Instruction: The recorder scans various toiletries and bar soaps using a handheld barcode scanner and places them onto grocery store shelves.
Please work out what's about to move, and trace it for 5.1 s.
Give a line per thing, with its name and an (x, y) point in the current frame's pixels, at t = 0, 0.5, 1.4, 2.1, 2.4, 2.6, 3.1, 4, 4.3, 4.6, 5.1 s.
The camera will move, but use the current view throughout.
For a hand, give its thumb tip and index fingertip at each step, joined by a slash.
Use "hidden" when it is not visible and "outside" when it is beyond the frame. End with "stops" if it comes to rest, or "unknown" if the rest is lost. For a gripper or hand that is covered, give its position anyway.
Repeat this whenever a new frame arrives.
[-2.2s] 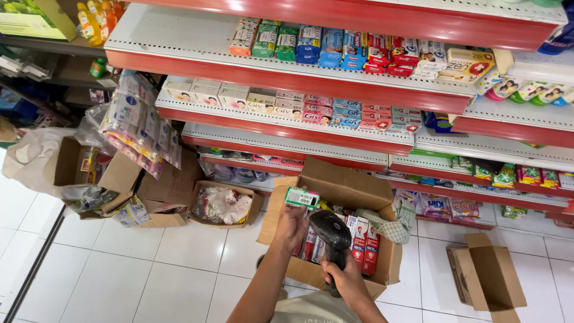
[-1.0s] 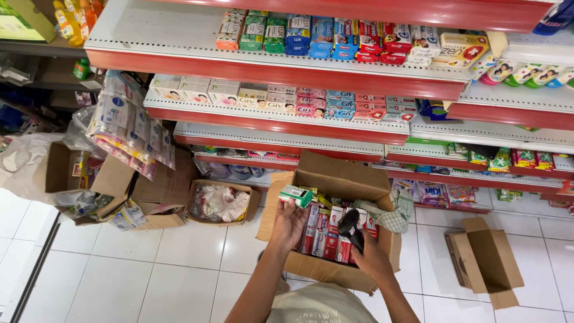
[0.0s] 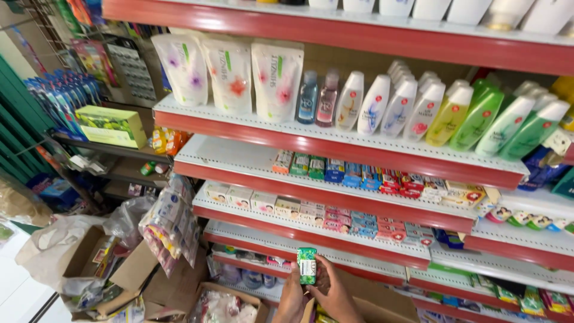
green soap bar: (307, 266) (308, 193) (310, 172) (316, 178) (315, 173) (315, 174) (318, 169) (318, 169) (318, 169) hidden hidden
left hand: (292, 264)/(309, 267) (305, 206)/(301, 191) (302, 184)/(296, 162) (312, 172)/(312, 156) (316, 160)/(317, 145) (318, 160)/(318, 146) (316, 159)/(312, 145) outside outside outside outside
right hand: (307, 287)/(315, 255) (310, 211)/(317, 194) (303, 179)/(311, 168) (328, 155)/(330, 148) (329, 156)/(331, 146) (329, 155)/(330, 146) (330, 157)/(332, 148) outside outside outside outside

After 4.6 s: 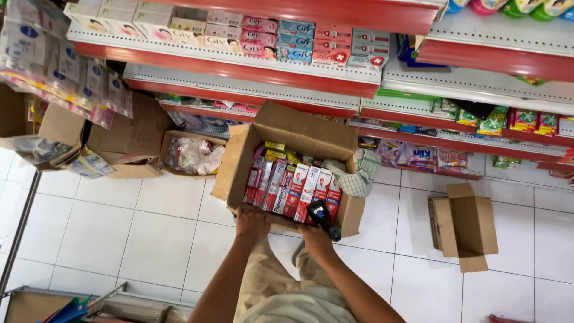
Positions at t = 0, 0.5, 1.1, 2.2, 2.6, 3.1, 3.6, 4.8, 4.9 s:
bright pink soap bar: hidden hidden hidden hidden (263, 174) (264, 168) (254, 190) (217, 178) (214, 170)
green checkered cloth: (356, 175) (356, 175) (356, 175) (356, 175) (356, 175) (356, 175) (343, 172) (219, 138) (220, 136)
left hand: (268, 217)/(261, 219) (274, 216)/(266, 213) (280, 191)/(274, 181) (260, 190)/(259, 185) (261, 185)/(262, 180) (264, 173)/(260, 167) (239, 191)/(250, 185) (209, 141)/(229, 144) (204, 137)/(225, 142)
right hand: (307, 236)/(298, 226) (306, 240)/(299, 233) (301, 237)/(295, 228) (300, 236)/(295, 229) (299, 237)/(293, 228) (288, 236)/(286, 225) (346, 178)/(358, 161) (210, 162)/(221, 156) (210, 162)/(222, 154)

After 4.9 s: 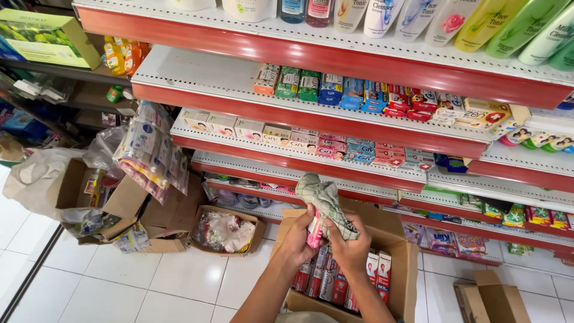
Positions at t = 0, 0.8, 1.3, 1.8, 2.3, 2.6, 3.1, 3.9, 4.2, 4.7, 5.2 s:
black barcode scanner: (370, 304) (370, 304) (370, 304) (370, 304) (368, 292) (374, 298) (341, 264) (345, 237) (350, 241) (374, 292) hidden
bright pink soap bar: (315, 231) (334, 243) (345, 250) (315, 246) (327, 239) (326, 228) (311, 197) (321, 195) (321, 201) (314, 221) (310, 221)
green checkered cloth: (326, 204) (347, 221) (362, 227) (390, 257) (400, 268) stops
left hand: (308, 203)/(326, 208) (322, 210)/(349, 202) (326, 224)/(354, 223) (298, 233)/(316, 235) (315, 232)/(329, 230) (312, 228)/(321, 223) (293, 195)/(309, 185) (301, 195)/(322, 183) (301, 200)/(320, 189) (298, 215)/(312, 210) (315, 235)/(308, 206)
right hand: (323, 223)/(329, 218) (348, 244)/(343, 233) (366, 252)/(364, 230) (404, 269)/(410, 254) (372, 315)/(376, 293) (369, 295)/(367, 285) (350, 294)/(341, 274) (335, 263)/(337, 253) (341, 269)/(345, 254) (381, 313)/(378, 293) (332, 258)/(331, 244)

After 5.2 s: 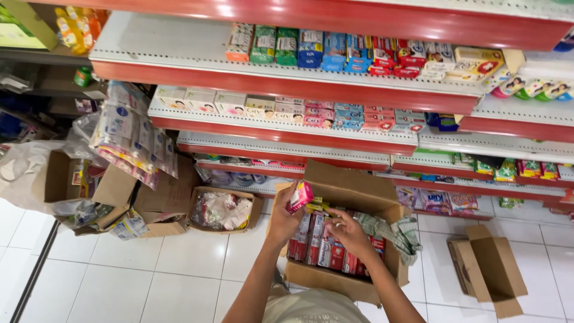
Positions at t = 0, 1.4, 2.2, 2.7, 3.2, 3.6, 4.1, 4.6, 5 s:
black barcode scanner: hidden hidden hidden (320, 209) (320, 231) (330, 215) (314, 244) stops
bright pink soap bar: (300, 196) (221, 44) (242, 58) (225, 37) hidden hidden hidden hidden hidden
left hand: (306, 209)/(297, 181) (218, 48)/(211, 39) (242, 37)/(240, 21) (239, 60)/(234, 39) unknown
right hand: (327, 230)/(325, 216) (251, 95)/(244, 57) (251, 98)/(249, 57) (330, 189)/(335, 180) (310, 257)/(313, 238) (317, 237)/(317, 225) (331, 261)/(326, 251) (329, 236)/(329, 229) (322, 222)/(325, 214)

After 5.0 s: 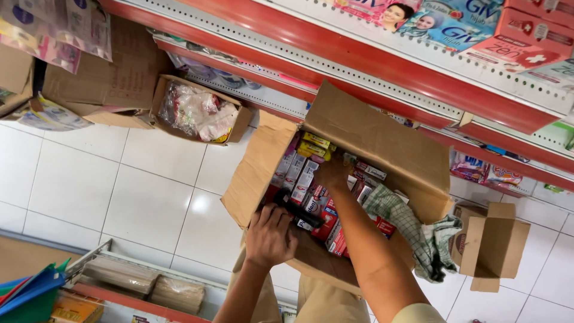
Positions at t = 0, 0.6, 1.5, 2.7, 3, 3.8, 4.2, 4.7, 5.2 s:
yellow soap bar: hidden (363, 216) (385, 233) stops
yellow soap bar: hidden hidden (317, 147) (357, 245) (358, 236) hidden hidden hidden (361, 234)
yellow and white soap bar: hidden hidden hidden hidden hidden hidden hidden (327, 189) (370, 208)
left hand: (291, 233)/(288, 219) (291, 236)/(286, 226) (292, 230)/(286, 219) (293, 225)/(287, 223) (293, 226)/(288, 223) (292, 227)/(287, 222) (292, 227)/(287, 222) (313, 212)/(304, 204) (360, 211)/(362, 198)
right hand: (316, 174)/(324, 161) (356, 245)/(360, 230) (312, 156)/(325, 140) (351, 258)/(362, 237) (354, 248)/(362, 225) (312, 146)/(313, 140) (315, 152)/(317, 148) (341, 206)/(343, 197) (375, 266)/(382, 262)

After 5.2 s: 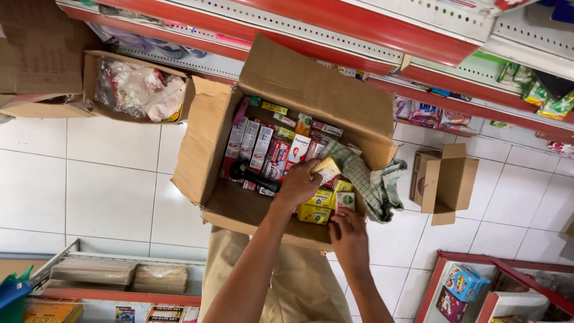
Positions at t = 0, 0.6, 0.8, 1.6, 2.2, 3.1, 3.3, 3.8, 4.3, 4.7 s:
yellow and white soap bar: (326, 170) (321, 180) stops
pale pink soap box with green logo: (345, 203) (324, 214) (337, 211) (337, 211) (337, 211) (337, 211) (337, 211) (337, 211) (337, 211) hidden
yellow soap bar: hidden hidden hidden hidden hidden (317, 197) (319, 204) (309, 225) (309, 226) (314, 203)
white wrapped soap bar: hidden hidden hidden hidden hidden (332, 175) (330, 192) (330, 192) (330, 192) hidden
dark green soap bar: (254, 101) (254, 101) (254, 101) hidden hidden hidden hidden (282, 168) (293, 165) hidden
left hand: (318, 174)/(318, 161) (306, 169)/(307, 159) (266, 143)/(263, 133) (255, 116)/(256, 108) (258, 117)/(259, 107) (255, 110)/(258, 103) (258, 117)/(261, 109) (284, 182)/(272, 166) (283, 182)/(280, 176) (280, 176)/(274, 162)
right hand: (334, 222)/(340, 217) (322, 220)/(323, 204) (308, 219)/(309, 210) (280, 134)/(279, 121) (274, 113)/(280, 106) (324, 199)/(330, 196) (323, 210)/(338, 198) (314, 230)/(320, 215) (312, 230)/(321, 209) (317, 206)/(323, 193)

